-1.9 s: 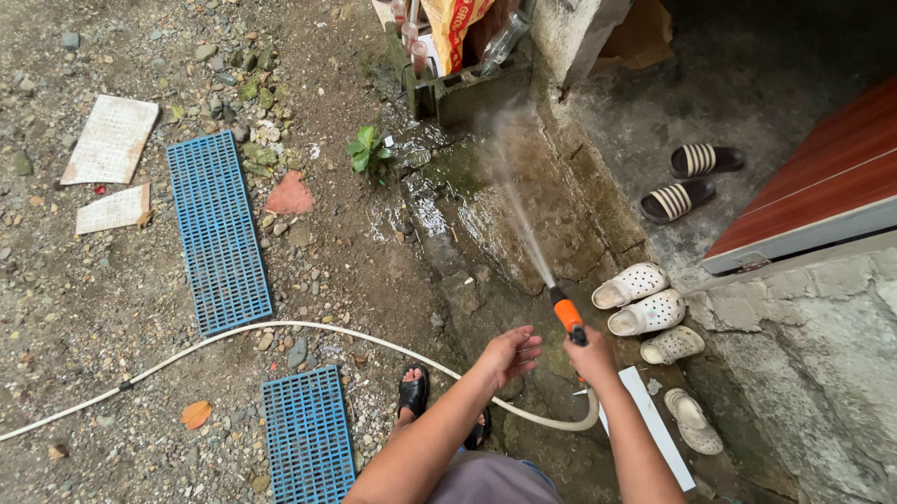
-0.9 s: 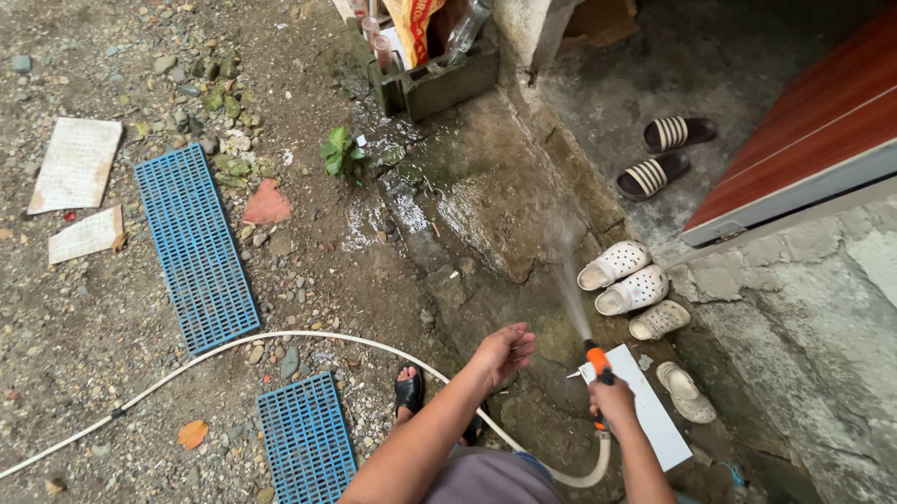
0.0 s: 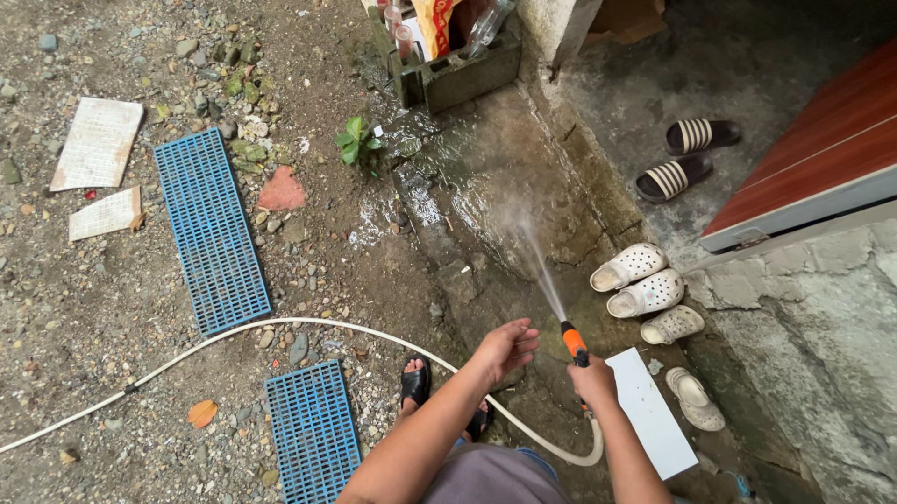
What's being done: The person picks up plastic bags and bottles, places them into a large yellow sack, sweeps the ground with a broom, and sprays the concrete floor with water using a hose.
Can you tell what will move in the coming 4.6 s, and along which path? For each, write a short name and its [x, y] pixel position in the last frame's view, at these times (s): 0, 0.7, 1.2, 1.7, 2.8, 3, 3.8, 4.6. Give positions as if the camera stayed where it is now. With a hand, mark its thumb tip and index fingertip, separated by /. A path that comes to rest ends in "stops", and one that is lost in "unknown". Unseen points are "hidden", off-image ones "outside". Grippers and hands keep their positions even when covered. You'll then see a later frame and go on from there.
white hose with orange and black spray nozzle: [575, 343] [554, 362] [567, 370] [547, 369] [566, 324] [571, 308] [584, 376] outside
left hand: [520, 327]/[529, 321] [532, 330]/[535, 344] [564, 337]/[572, 350] [555, 337]/[550, 358] [547, 285]/[566, 286] [552, 266]/[574, 262] [628, 338]/[642, 345] outside
right hand: [571, 367]/[575, 369] [550, 382]/[561, 383] [561, 390]/[568, 391] [544, 386]/[555, 382] [555, 354]/[563, 346] [557, 336]/[565, 320] [557, 386]/[579, 385] outside

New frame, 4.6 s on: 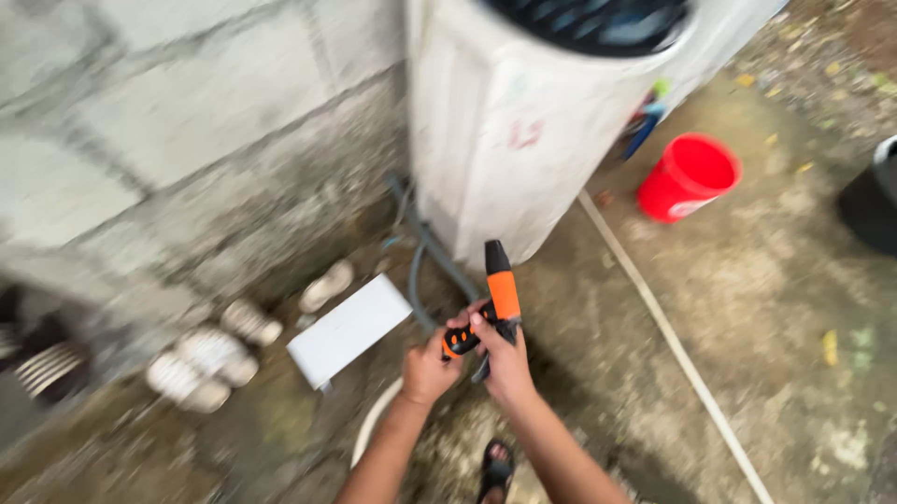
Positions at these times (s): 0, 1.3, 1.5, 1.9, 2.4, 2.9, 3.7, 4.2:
white hose with orange and black spray nozzle: [499, 305] [590, 229] [602, 233] [643, 196] [717, 108] outside outside outside
left hand: [458, 348]/[449, 329] [551, 269]/[549, 254] [561, 273]/[558, 260] [601, 241]/[594, 225] [673, 179]/[655, 173] [688, 40]/[668, 30] [673, 60]/[651, 59] [675, 63]/[658, 68]
right hand: [475, 319]/[473, 313] [612, 232]/[624, 220] [631, 229]/[629, 228] [704, 211]/[699, 208] [728, 77]/[723, 78] outside [599, 13]/[595, 7] [639, 30]/[631, 23]

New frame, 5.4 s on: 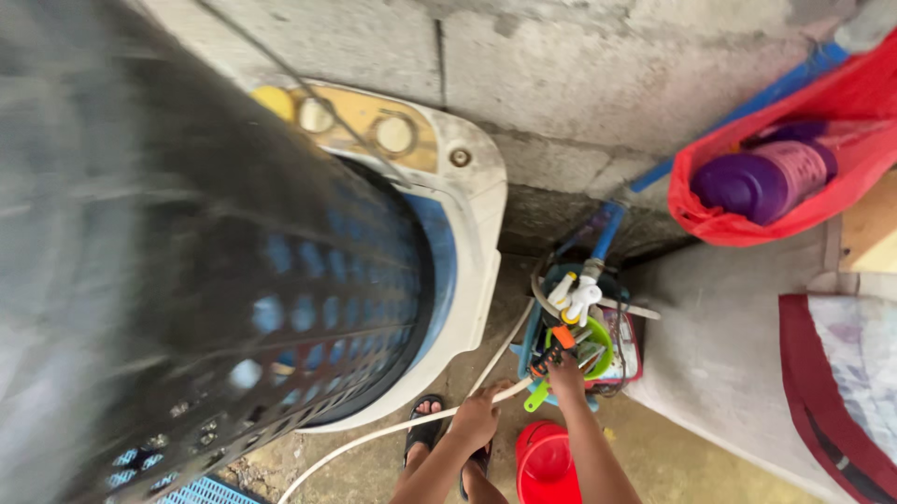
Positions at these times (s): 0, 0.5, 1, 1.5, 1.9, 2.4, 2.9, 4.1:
left hand: [498, 410]/[500, 384] [390, 418]/[390, 398] outside outside outside outside outside outside
right hand: [548, 358]/[559, 345] [463, 389]/[453, 373] outside/[85, 487] outside outside outside outside outside

